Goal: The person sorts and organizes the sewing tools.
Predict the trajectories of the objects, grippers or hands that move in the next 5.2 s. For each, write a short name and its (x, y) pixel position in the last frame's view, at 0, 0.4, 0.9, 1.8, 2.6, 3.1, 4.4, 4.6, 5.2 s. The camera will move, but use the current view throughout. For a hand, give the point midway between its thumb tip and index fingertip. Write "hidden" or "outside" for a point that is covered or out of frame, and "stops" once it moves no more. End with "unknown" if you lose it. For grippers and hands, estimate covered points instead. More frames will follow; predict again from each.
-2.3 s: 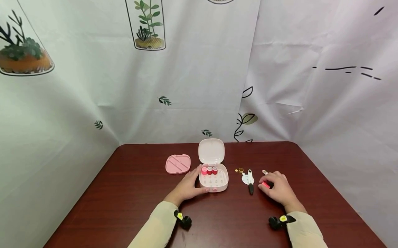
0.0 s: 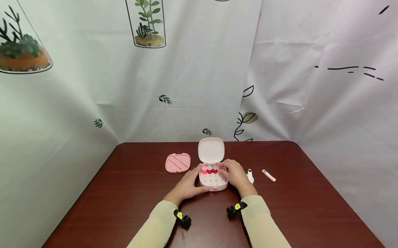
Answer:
pink divider tray: (178, 163) (178, 163) (178, 163) (178, 163) (178, 163) (182, 163) (204, 173) (207, 174) (215, 173)
left hand: (204, 177) (204, 177) (203, 177) (201, 175) (179, 166) (179, 169) (200, 178) (203, 178) (212, 178)

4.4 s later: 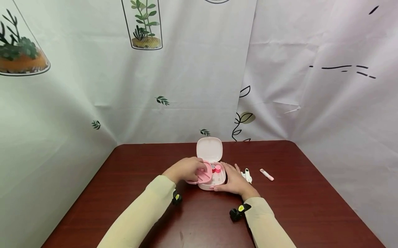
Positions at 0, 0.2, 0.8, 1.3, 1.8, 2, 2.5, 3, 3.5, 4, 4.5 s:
pink divider tray: (201, 173) (205, 173) (213, 173) (214, 174) (212, 174) stops
white and black thread snips: (249, 177) (249, 177) (249, 177) (249, 177) (249, 177) (249, 177) (249, 177) (248, 177) (247, 176) (247, 176) (237, 169)
left hand: (198, 177) (201, 177) (210, 178) (212, 179) (209, 170) (202, 168) (199, 176) stops
right hand: (213, 177) (212, 177) (213, 176) (213, 177) (213, 177) (212, 177) (211, 177) (223, 171) (246, 177) (248, 181) (237, 175)

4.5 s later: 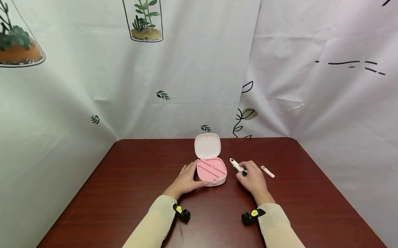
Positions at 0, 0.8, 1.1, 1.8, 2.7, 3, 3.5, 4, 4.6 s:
white and black thread snips: (238, 167) (217, 167) (213, 167) stops
gold thimble ring: (239, 166) (239, 166) (239, 166) (239, 166) hidden hidden (238, 165) (232, 158) (219, 159)
right hand: (238, 172) (216, 171) (212, 171) (207, 172) (234, 164) (236, 165) (236, 167) (228, 160) (215, 161)

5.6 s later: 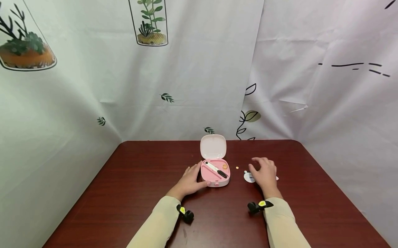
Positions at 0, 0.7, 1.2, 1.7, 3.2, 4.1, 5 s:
slim pink and white tube: hidden (270, 173) (268, 171) (243, 162) (217, 165) (220, 166) (220, 166)
right hand: (250, 164) (270, 174) (267, 173) (240, 162) (216, 167) (241, 164) (243, 170)

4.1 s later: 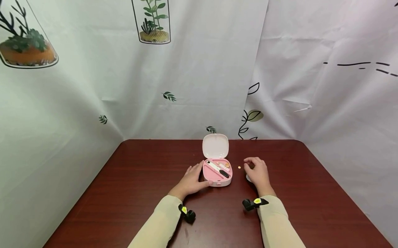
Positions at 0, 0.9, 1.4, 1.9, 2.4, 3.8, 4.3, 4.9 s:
tiny white button: hidden (246, 169) (236, 163) (227, 161) hidden hidden hidden hidden
right hand: (243, 164) (245, 170) (234, 164) (225, 163) (232, 162) (225, 160) (222, 161) (253, 171)

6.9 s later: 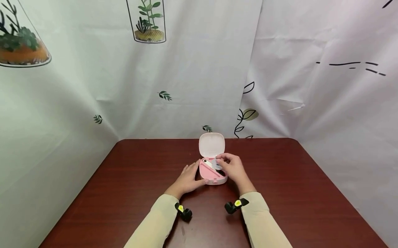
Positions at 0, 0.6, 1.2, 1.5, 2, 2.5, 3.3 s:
round white needle case: (217, 165) (210, 169) (208, 171) stops
right hand: (214, 161) (205, 167) (208, 163) (225, 132) (221, 128) (216, 134) (212, 157)

